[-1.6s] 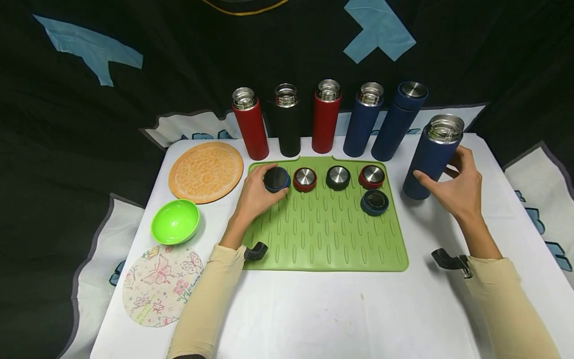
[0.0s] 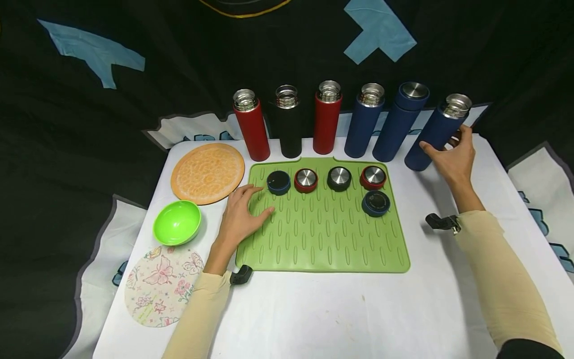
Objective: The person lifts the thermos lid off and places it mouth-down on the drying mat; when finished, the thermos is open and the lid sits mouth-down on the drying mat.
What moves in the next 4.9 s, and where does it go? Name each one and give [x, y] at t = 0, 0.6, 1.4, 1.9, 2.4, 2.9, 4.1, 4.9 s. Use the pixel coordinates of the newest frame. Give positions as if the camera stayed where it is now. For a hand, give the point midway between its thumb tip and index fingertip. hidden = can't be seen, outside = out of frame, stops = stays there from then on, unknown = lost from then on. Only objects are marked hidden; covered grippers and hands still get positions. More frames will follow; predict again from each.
blue thermos bottle: [396, 128] [396, 128] [396, 128] [397, 127] [395, 129] [403, 129] [367, 194] [332, 219]
blue lid with steel top: [413, 95] [413, 95] [413, 95] [413, 96] [409, 100] [419, 98] [368, 159] [305, 199]
left hand: [262, 199] [251, 212] [250, 218] [251, 220] [251, 220] [251, 220] [253, 220] [298, 203]
right hand: [429, 132] [432, 134] [399, 129] [394, 120] [392, 124] [400, 124] [364, 188] [324, 221]

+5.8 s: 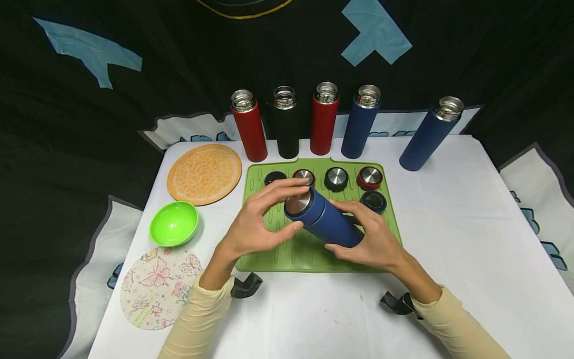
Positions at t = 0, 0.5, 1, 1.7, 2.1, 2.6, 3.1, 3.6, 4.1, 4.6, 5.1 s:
blue thermos bottle: [331, 221] [329, 223] [329, 227] [329, 229] [332, 229] [332, 233] [331, 235] [329, 232] [348, 220] [387, 172] [400, 140]
blue lid with steel top: [304, 203] [302, 206] [302, 210] [302, 212] [305, 212] [305, 216] [304, 217] [302, 215] [287, 203] [279, 208] [273, 208]
left hand: [298, 208] [299, 207] [298, 211] [303, 212] [303, 214] [302, 216] [303, 216] [304, 212] [289, 199] [280, 204] [272, 206]
right hand: [323, 225] [321, 226] [321, 230] [322, 231] [324, 232] [324, 235] [323, 237] [323, 234] [341, 221] [382, 171] [393, 139]

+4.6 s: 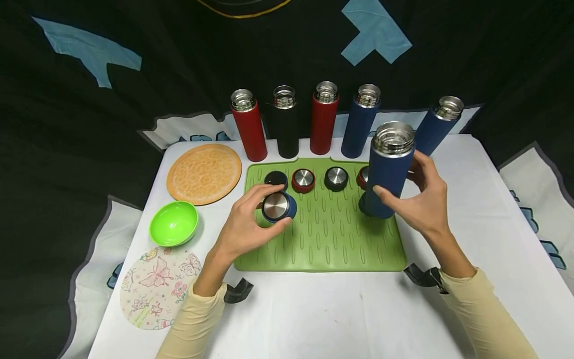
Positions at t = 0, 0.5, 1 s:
blue thermos bottle: [387, 172] [400, 140] [396, 123]
right hand: [382, 170] [393, 139] [390, 121]

